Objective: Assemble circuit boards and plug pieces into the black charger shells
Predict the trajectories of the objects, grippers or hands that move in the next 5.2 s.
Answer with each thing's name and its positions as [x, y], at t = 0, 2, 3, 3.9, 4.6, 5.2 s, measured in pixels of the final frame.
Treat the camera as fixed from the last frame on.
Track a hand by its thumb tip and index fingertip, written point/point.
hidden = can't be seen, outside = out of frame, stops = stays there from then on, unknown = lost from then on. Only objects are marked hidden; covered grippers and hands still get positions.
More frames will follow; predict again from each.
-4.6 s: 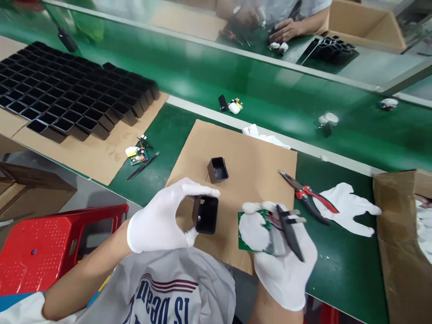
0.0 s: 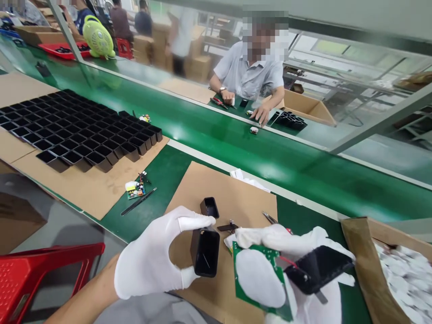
black charger shell: [206, 252] [197, 248] [193, 247] [190, 245] [190, 246] [189, 252]
green circuit board with black plug piece: [265, 277] [222, 261] [216, 257] [213, 255] [209, 255] [209, 262]
left hand: [196, 260]/[213, 223] [196, 260]/[213, 222] [194, 263]/[208, 222] [191, 262]/[204, 221] [194, 265]/[203, 224] [190, 267]/[199, 232]
right hand: [254, 313]/[264, 236] [211, 277]/[223, 235] [202, 270]/[211, 233] [202, 267]/[209, 233] [200, 264]/[207, 233] [193, 273]/[199, 232]

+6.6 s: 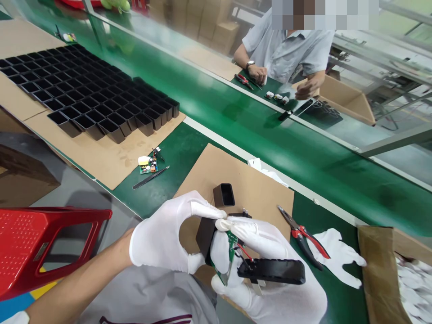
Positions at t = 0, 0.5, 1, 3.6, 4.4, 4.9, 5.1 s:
black charger shell: [205, 238] [205, 238] [205, 237] [198, 227] [195, 246] [191, 254] [161, 256]
green circuit board with black plug piece: [226, 254] [224, 251] [219, 245] hidden [211, 254] [209, 260] [179, 258]
left hand: [201, 250]/[223, 219] [200, 249]/[222, 218] [201, 253]/[219, 221] [206, 246]/[207, 203] [191, 258]/[211, 234] [184, 267]/[206, 236] [155, 269]/[174, 237]
right hand: [211, 264]/[227, 228] [210, 264]/[224, 227] [206, 255]/[221, 217] [212, 227]/[197, 213] [192, 266]/[207, 234] [192, 284]/[207, 237] [168, 293]/[178, 235]

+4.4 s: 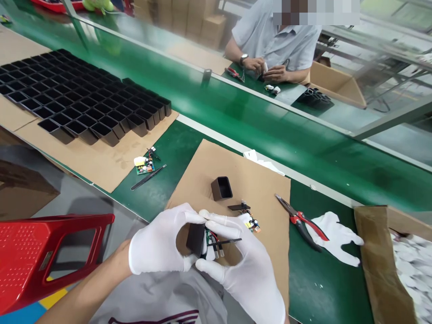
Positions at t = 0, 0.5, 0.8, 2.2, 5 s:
black charger shell: [196, 239] [193, 247] [164, 252] [359, 147] [200, 230]
green circuit board with black plug piece: [212, 245] [210, 250] [181, 252] hidden hidden
left hand: [193, 251]/[211, 225] [188, 260]/[206, 228] [159, 264]/[175, 232] [325, 157]/[418, 113] [199, 244]/[219, 200]
right hand: [194, 258]/[206, 226] [195, 275]/[206, 228] [172, 285]/[178, 230] unknown

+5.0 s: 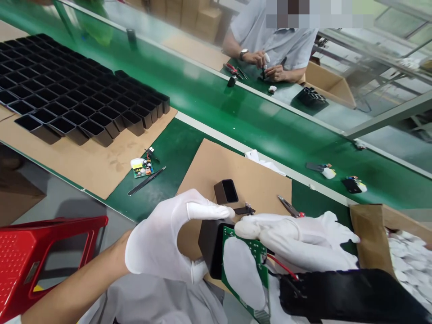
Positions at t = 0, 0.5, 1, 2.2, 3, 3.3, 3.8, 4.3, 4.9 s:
black charger shell: [212, 247] [212, 244] [209, 239] [205, 238] [204, 236] [204, 235] [206, 235] [207, 245] [205, 243]
green circuit board with black plug piece: hidden hidden hidden [226, 251] [221, 244] [224, 244] [232, 249] [234, 264] [226, 257]
left hand: [208, 260]/[234, 214] [210, 258]/[232, 214] [207, 249]/[230, 210] [200, 249]/[221, 212] [207, 255]/[220, 211] [206, 253]/[221, 211] [202, 251]/[219, 217] [200, 255]/[223, 218] [202, 260]/[223, 217]

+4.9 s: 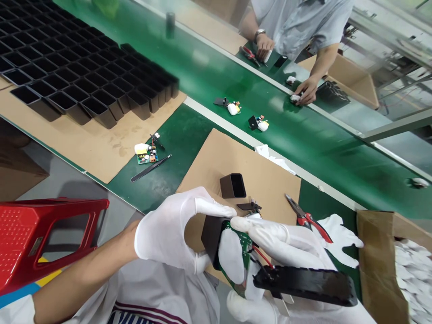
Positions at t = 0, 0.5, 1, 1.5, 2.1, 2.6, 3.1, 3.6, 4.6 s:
black charger shell: [213, 239] [211, 236] [210, 237] [211, 229] [188, 224] [171, 224] [172, 212] [167, 183] [243, 250]
green circuit board with black plug piece: [252, 212] [252, 212] [252, 212] [252, 212] [252, 212] [252, 212] [252, 212] [252, 212] [326, 320]
green circuit board with black plug piece: [237, 257] [230, 250] [222, 241] [211, 234] [200, 232] [181, 221] [198, 204] [207, 194] [208, 189]
left hand: [208, 255]/[236, 215] [209, 254]/[234, 213] [216, 262]/[235, 216] [202, 236]/[217, 205] [185, 236]/[199, 210] [169, 239]/[184, 200] [171, 224]/[181, 202] [161, 191]/[166, 167] [226, 255]/[260, 225]
right hand: [229, 275]/[251, 229] [227, 275]/[243, 224] [206, 258]/[232, 218] [228, 230]/[223, 202] [187, 242]/[201, 211] [180, 244]/[190, 202] unknown

